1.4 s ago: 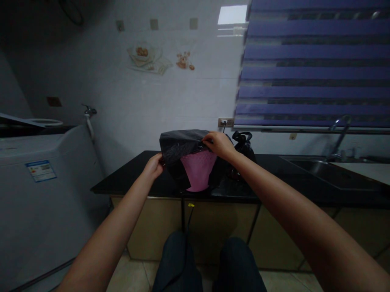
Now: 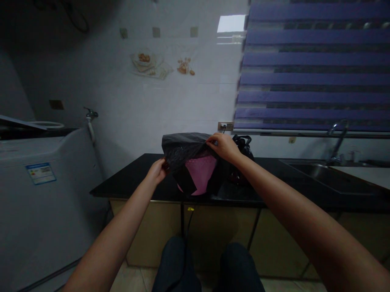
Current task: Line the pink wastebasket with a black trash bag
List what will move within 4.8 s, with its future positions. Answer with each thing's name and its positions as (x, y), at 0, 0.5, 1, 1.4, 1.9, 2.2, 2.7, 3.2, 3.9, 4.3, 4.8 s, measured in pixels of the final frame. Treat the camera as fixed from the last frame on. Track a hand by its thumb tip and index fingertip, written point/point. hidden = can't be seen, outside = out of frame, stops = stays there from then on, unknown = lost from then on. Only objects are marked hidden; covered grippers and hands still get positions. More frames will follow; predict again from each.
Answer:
right hand: (207, 142)/(205, 143) (209, 142)/(206, 143) (210, 142)/(207, 142) (211, 140)/(209, 141) (212, 139)/(209, 140) (212, 140)/(210, 140) (213, 138)/(211, 139) stops

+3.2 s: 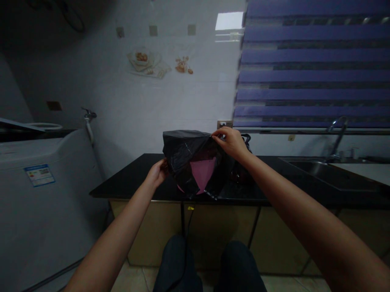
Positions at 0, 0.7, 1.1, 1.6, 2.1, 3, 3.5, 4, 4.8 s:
right hand: (213, 136)/(210, 137) (214, 136)/(211, 137) (214, 136)/(212, 137) (214, 136)/(213, 137) (215, 136)/(213, 138) (214, 139)/(212, 140) (213, 143)/(211, 145) (211, 147)/(209, 147) (207, 142)/(204, 143)

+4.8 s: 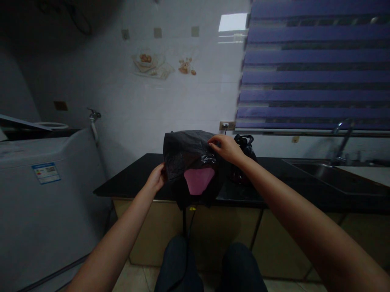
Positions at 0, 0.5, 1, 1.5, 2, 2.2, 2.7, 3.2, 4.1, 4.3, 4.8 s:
right hand: (210, 143)/(207, 144) (205, 143)/(202, 142) (205, 144)/(203, 146) (207, 145)/(204, 145) (208, 146)/(205, 146) (208, 147)/(205, 147) (210, 148)/(208, 148) (210, 148)/(208, 150) (211, 150)/(209, 150) stops

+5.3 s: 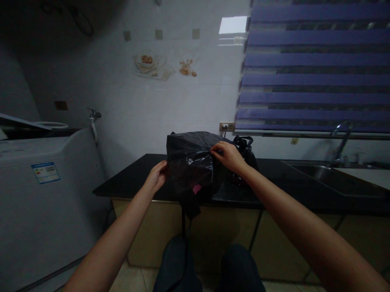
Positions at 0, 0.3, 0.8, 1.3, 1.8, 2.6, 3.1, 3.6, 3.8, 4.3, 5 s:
right hand: (212, 151)/(210, 153) (212, 152)/(211, 153) (214, 152)/(212, 153) (216, 150)/(215, 152) (218, 150)/(216, 151) (219, 149)/(219, 150) (222, 148)/(221, 149) (223, 147)/(222, 147) (224, 147)/(223, 147) stops

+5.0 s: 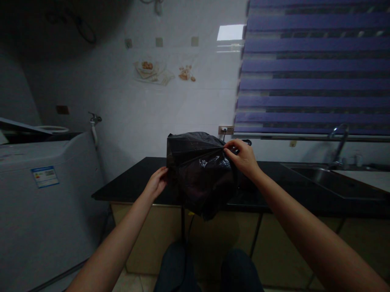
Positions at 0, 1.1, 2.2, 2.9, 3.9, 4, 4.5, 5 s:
black trash bag: (200, 170) (202, 171) (201, 174) (200, 176) (194, 178) stops
right hand: (225, 149)/(224, 148) (227, 149)/(226, 149) (223, 156)/(217, 156) (222, 161)/(216, 162) (211, 158)/(210, 151) (210, 157)/(210, 150) (210, 154)/(210, 148) (211, 151)/(210, 149)

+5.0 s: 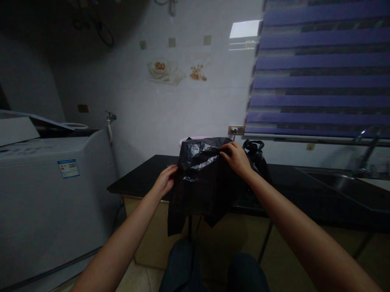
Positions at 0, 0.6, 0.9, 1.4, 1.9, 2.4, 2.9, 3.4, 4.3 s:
black trash bag: (204, 178) (204, 178) (205, 177) (207, 177) (207, 177) (205, 179) (204, 183) (204, 186) (204, 191)
left hand: (179, 168)/(178, 166) (179, 169)/(177, 167) (180, 169)/(177, 166) (180, 170)/(177, 167) (179, 170)/(176, 167) (181, 170)/(178, 164) (182, 174)/(181, 166) (181, 176)/(181, 169) (177, 172)/(179, 170)
right hand: (221, 152)/(220, 149) (225, 150)/(224, 149) (227, 149)/(225, 149) (232, 148)/(232, 148) (233, 148)/(232, 148) (234, 149)/(233, 148) (236, 153)/(234, 153) stops

